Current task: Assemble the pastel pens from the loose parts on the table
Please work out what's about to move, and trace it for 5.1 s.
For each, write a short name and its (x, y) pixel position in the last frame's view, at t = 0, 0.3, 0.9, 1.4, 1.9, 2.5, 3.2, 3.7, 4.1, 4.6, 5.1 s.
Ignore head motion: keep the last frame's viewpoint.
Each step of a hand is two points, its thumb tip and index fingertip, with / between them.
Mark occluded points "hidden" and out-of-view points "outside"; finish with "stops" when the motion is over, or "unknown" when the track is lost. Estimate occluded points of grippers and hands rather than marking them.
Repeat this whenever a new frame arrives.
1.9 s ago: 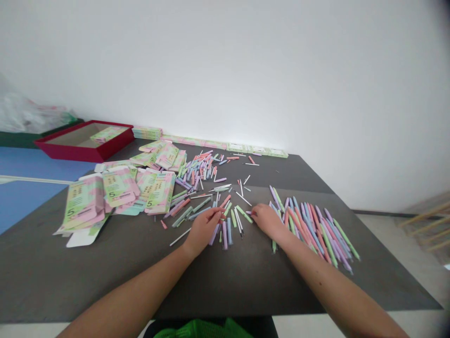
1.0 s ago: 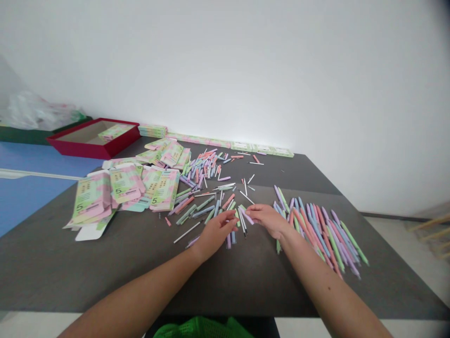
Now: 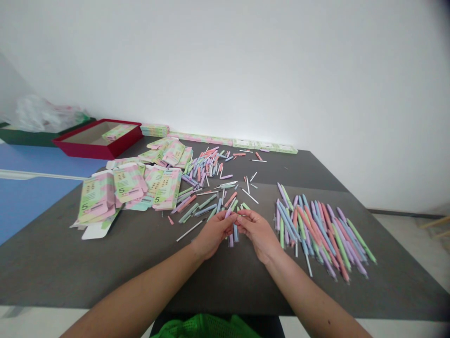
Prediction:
purple pen tip section: (228, 214) (227, 212) hidden hidden (216, 205) (211, 207) (214, 206) (227, 212) (228, 212) (222, 207) (219, 206)
white ink refill: (250, 196) (250, 196) (247, 192) (238, 225) (238, 226) (236, 227) (232, 231) (236, 224) (241, 224) (235, 216) (233, 214)
left hand: (238, 215)/(239, 220) (235, 214)/(236, 219) (219, 200)/(218, 208) (218, 200)/(218, 209) (225, 204)/(221, 214) (210, 198)/(214, 199) (213, 200)/(217, 201) (232, 211)/(235, 214) (227, 207)/(230, 209) (219, 203)/(224, 204) (218, 202)/(222, 202)
right hand: (237, 217)/(237, 214) (240, 214)/(237, 215) (255, 200)/(252, 201) (247, 235)/(247, 244) (245, 234)/(246, 243) (239, 236)/(239, 245) (238, 240)/(237, 249) (239, 228)/(235, 233) (248, 220)/(243, 219) (274, 217)/(272, 217) (259, 209)/(255, 208)

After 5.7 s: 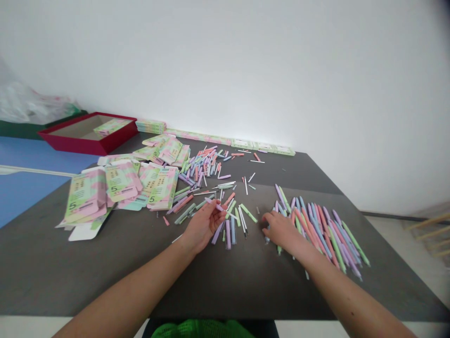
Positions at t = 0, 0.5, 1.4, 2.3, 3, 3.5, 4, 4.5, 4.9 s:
purple pen tip section: (216, 206) (215, 204) (216, 204) (215, 205) (223, 213) (218, 209) (212, 203) stops
white ink refill: (231, 214) (230, 214) (231, 216) (229, 216) (234, 234) (228, 228) (225, 218) (225, 222) (229, 226)
blue pen: (267, 238) (266, 229) stops
left hand: (215, 202)/(220, 203) (214, 202)/(219, 202) (216, 202)/(221, 203) (216, 201)/(220, 203) (230, 212)/(234, 215) (228, 208)/(229, 214) (219, 201)/(219, 207) (218, 201)/(220, 208) (221, 204)/(224, 211)
right hand: (264, 228)/(263, 221) (259, 210)/(258, 210) (258, 204)/(259, 206) (248, 215)/(246, 213) (232, 217)/(234, 205) (228, 214)/(225, 201) (235, 182)/(233, 181) (197, 170)/(194, 165) (221, 172)/(219, 168)

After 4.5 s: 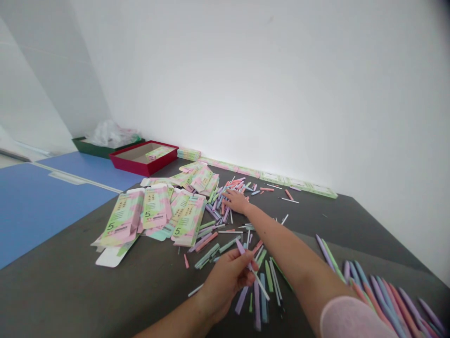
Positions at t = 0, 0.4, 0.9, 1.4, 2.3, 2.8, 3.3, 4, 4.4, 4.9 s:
purple pen tip section: (243, 252) (245, 254) (244, 252) (244, 252) (245, 250) (247, 255) (251, 261) (251, 262) stops
white ink refill: (261, 286) (265, 293) (262, 287) (263, 289) (262, 282) (265, 288) (268, 292) (269, 290) (269, 288) (269, 292)
small purple clicker piece: hidden hidden hidden hidden (264, 221) (293, 269) (284, 276) (276, 272) (270, 271) (266, 270)
left hand: (253, 251)/(254, 262) (256, 257)/(258, 267) (255, 252)/(256, 263) (255, 254)/(257, 265) (256, 256)/(256, 262) (258, 259)/(258, 264) (259, 262)/(260, 267) stops
right hand: (225, 201)/(223, 195) (251, 207)/(248, 201) (218, 209)/(214, 203) (221, 220)/(221, 221) (261, 225)/(258, 228) (297, 266)/(292, 268) (281, 279)/(280, 277) (276, 275)/(272, 277) (269, 277)/(264, 269) (269, 274)/(261, 268)

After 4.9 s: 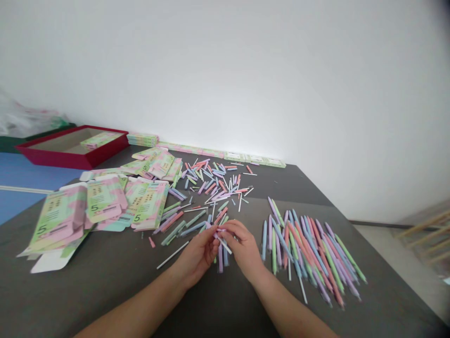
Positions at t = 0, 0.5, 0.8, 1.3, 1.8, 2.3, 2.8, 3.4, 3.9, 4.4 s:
purple pen tip section: (212, 230) (213, 231) (216, 233) (206, 224) (206, 224) (205, 223) stops
white ink refill: (225, 246) (226, 248) (230, 254) (218, 237) (219, 238) (218, 236) (218, 236) (214, 230) stops
purple pen barrel: (221, 259) (221, 259) (221, 259) (221, 259) (222, 249) (220, 247) (237, 244) (227, 246) hidden hidden
small purple clicker piece: (221, 230) (233, 224) (225, 231) hidden hidden hidden hidden hidden hidden hidden
left hand: (215, 228)/(221, 229) (217, 228)/(221, 229) (222, 233)/(225, 234) (209, 221)/(213, 223) (210, 221)/(213, 225) (209, 220)/(211, 222) (209, 220)/(213, 222) (204, 217)/(208, 219) stops
right hand: (223, 232)/(217, 229) (238, 223)/(232, 223) (230, 230)/(224, 229) (229, 232)/(225, 233) (222, 252)/(227, 253) (225, 249)/(228, 252) (237, 243)/(231, 244) (232, 250)/(233, 252) (209, 261)/(206, 259) (206, 259)/(202, 255)

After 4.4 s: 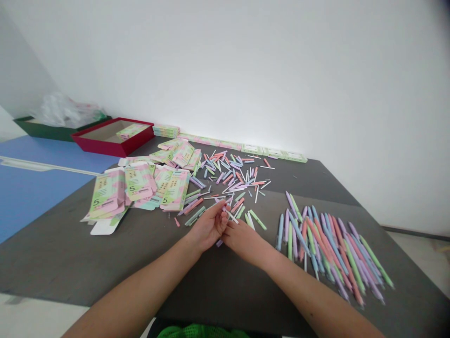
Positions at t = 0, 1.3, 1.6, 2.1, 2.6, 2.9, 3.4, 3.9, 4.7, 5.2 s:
purple pen tip section: (222, 207) (225, 208) (225, 209) (226, 209) (230, 213) (234, 218) (235, 219) (239, 221) (231, 216) (228, 211)
white ink refill: (233, 218) (236, 221) (236, 222) (239, 226) (242, 234) (245, 239) (247, 245) (241, 246) (237, 240) (236, 234)
purple pen barrel: hidden (244, 244) (244, 244) (253, 227) (266, 222) (249, 222) (252, 213) (248, 219) (245, 218) (255, 218)
purple pen barrel: (220, 241) (260, 224) stops
left hand: (223, 203)/(227, 205) (228, 206)/(230, 207) (228, 207)/(231, 208) (231, 209)/(233, 212) (237, 214)/(238, 217) (240, 219)/(244, 220) (244, 222)/(248, 225) (248, 230)/(249, 228) (242, 221)/(241, 223) (236, 214)/(234, 217)
right hand: (224, 242)/(220, 238) (262, 229)/(261, 228) (250, 238)/(254, 242) (256, 236)/(258, 241) (264, 230)/(262, 230) (248, 230)/(243, 226) (252, 220)/(246, 217) (249, 226)/(243, 225) (244, 218)/(238, 220) (256, 225)/(255, 230)

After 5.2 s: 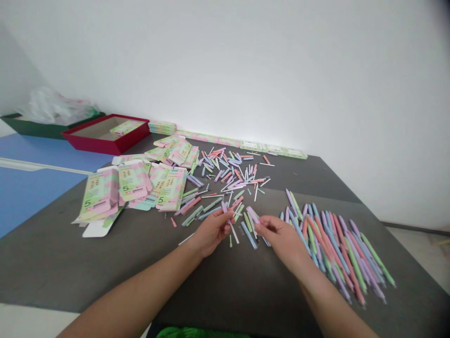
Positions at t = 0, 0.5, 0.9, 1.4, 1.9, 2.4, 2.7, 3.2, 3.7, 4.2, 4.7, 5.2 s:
purple pen tip section: (226, 210) (228, 211) (228, 212) (214, 202) (222, 211) (224, 212) (227, 214) (224, 215) (227, 215) (230, 219) (231, 220) (235, 220)
white ink refill: (235, 235) (235, 237) (238, 237) (229, 219) hidden hidden hidden hidden hidden hidden hidden hidden
purple pen barrel: (255, 218) (248, 225) (246, 227) (245, 233) (239, 225) (246, 228) (244, 227) (248, 228) (244, 228) (252, 234) stops
left hand: (234, 213)/(232, 216) (239, 217)/(236, 220) (239, 216)/(240, 216) (221, 202)/(223, 202) (231, 211)/(235, 214) (233, 213)/(240, 216) (237, 215)/(241, 219) (237, 216)/(241, 218) (238, 217)/(242, 220) (241, 221)/(246, 224) (244, 223)/(248, 229) (230, 211)/(235, 215)
right hand: (255, 225)/(255, 229) (255, 232)/(253, 234) (249, 232)/(247, 235) (250, 242)/(247, 244) (246, 233)/(243, 233) (243, 231)/(243, 225) (248, 228)/(244, 233) (247, 231)/(246, 225) (250, 232)/(243, 236) (248, 234)/(245, 230) (246, 238)/(244, 241) (267, 237)/(252, 227)

